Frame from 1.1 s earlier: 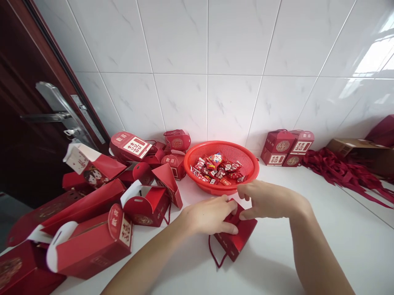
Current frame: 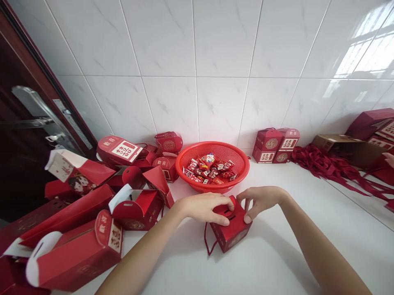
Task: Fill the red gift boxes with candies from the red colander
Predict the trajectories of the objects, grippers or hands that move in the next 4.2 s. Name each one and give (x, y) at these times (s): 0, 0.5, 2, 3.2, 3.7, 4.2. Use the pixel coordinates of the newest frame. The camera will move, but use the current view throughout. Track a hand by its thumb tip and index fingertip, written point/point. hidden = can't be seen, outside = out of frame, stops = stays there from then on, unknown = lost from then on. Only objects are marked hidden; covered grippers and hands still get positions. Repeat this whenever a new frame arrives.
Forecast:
small red gift box with cord handles: (230, 225) (231, 223) (261, 199) hidden hidden (282, 165)
left hand: (230, 225)/(233, 213) (231, 221)/(235, 198) (246, 205)/(247, 190) (222, 232)/(228, 223) (158, 193)/(165, 186) (154, 197)/(169, 186)
right hand: (246, 227)/(239, 213) (244, 210)/(245, 201) (273, 168)/(277, 174) unknown

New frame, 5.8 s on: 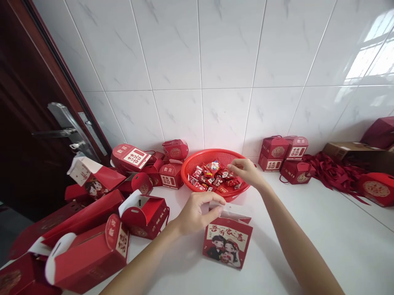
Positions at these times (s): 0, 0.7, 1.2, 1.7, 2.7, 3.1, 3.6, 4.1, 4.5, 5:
left hand: (221, 208)/(224, 206) (212, 198)/(216, 184) (213, 192)/(215, 186) (225, 178)/(228, 165) (217, 189)/(218, 186) (227, 196)/(227, 187) (221, 201)/(225, 195) (216, 176)/(217, 175) (215, 188)/(215, 185) (218, 174)/(216, 178)
right hand: (226, 166)/(232, 174) (227, 164)/(229, 166) (227, 166)/(228, 167) (222, 169)/(224, 166) (227, 169)/(229, 168) (227, 168)/(231, 169) (228, 164)/(232, 167) (226, 164)/(232, 168) (228, 165)/(232, 168) (230, 168)/(226, 167)

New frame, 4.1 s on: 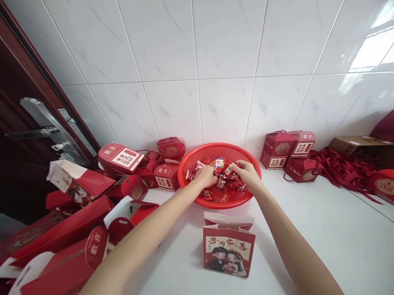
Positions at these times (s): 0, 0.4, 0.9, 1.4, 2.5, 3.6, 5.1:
handful of wrapped candies: (229, 171) (229, 172) (229, 171) (230, 169) (238, 169) (233, 162) (234, 159)
left hand: (215, 177)/(217, 175) (215, 190)/(215, 186) (218, 174)/(216, 178) (225, 164)/(224, 162) (223, 193)/(228, 185) (218, 160)/(223, 161) (222, 167)/(220, 166)
right hand: (227, 164)/(233, 168) (228, 165)/(232, 168) (231, 168)/(227, 167) (234, 169)/(232, 162) (235, 164)/(234, 160) (232, 159)/(239, 164) (234, 157)/(240, 163)

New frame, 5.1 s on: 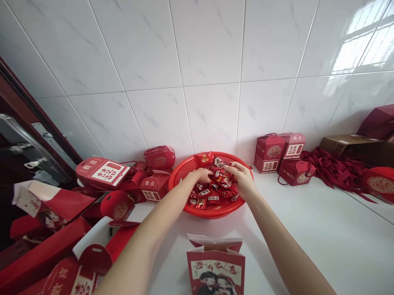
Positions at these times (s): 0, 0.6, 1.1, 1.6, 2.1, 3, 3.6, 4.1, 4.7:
red gift box with cartoon wedding couple: (216, 269) (216, 269) (216, 269) (216, 269) (218, 274) (219, 276) (218, 278) (219, 277) (208, 248)
handful of wrapped candies: (223, 168) (221, 167) (221, 166) (223, 163) (223, 188) (221, 227) (217, 234) hidden hidden
left hand: (214, 175)/(213, 173) (204, 197)/(201, 188) (212, 173)/(201, 173) (211, 161)/(213, 161) (204, 253)/(214, 251) (212, 287)/(220, 248) (211, 291)/(225, 248) (212, 276)/(222, 240) (189, 217)/(191, 184)
right hand: (223, 165)/(230, 171) (222, 165)/(230, 172) (222, 165)/(230, 171) (225, 164)/(233, 170) (231, 185)/(243, 184) (206, 241)/(203, 240) (214, 247)/(203, 248) (229, 262)/(217, 221) (218, 222)/(210, 190)

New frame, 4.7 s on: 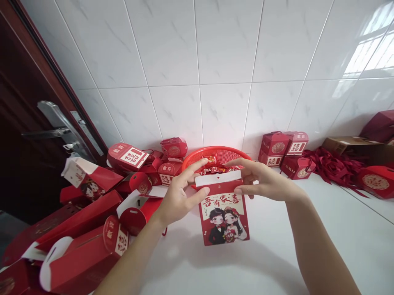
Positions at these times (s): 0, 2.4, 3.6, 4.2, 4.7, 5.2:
red gift box with cartoon wedding couple: (223, 210) (325, 178) stops
red gift box with white-lined flaps and cord handles: (140, 213) (140, 213) hidden (209, 218) (206, 227) (216, 242)
left hand: (209, 187)/(209, 164) (215, 187)/(218, 193) unknown
right hand: (232, 190)/(224, 169) (332, 157)/(340, 157) (218, 181)/(223, 188) (210, 185)/(215, 191) (227, 201)/(220, 202) (238, 216)/(228, 225)

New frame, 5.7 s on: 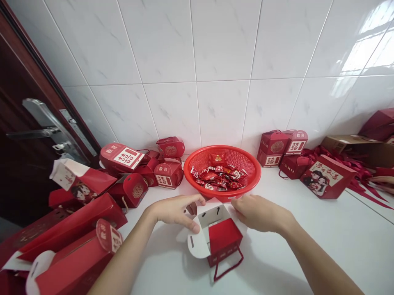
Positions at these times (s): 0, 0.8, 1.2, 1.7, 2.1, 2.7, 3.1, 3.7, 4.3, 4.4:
small bunch of wrapped candies: hidden hidden hidden hidden hidden (229, 165) (238, 162) stops
left hand: (199, 235)/(205, 212) (215, 196)/(218, 186) (213, 177)/(213, 174) (218, 162)/(215, 165) (221, 170)/(220, 158) (228, 174)/(228, 158) (221, 190)/(225, 186) (213, 193)/(220, 190) (220, 166)/(223, 168) (220, 170)/(223, 171)
right hand: (241, 214)/(243, 220) (228, 184)/(231, 191) (227, 185)/(230, 190) (227, 187)/(229, 186) (226, 186)/(229, 185) (226, 161)/(233, 166) (237, 157)/(239, 159) (237, 162)/(239, 160) (237, 160)/(238, 158) (237, 159)/(240, 158)

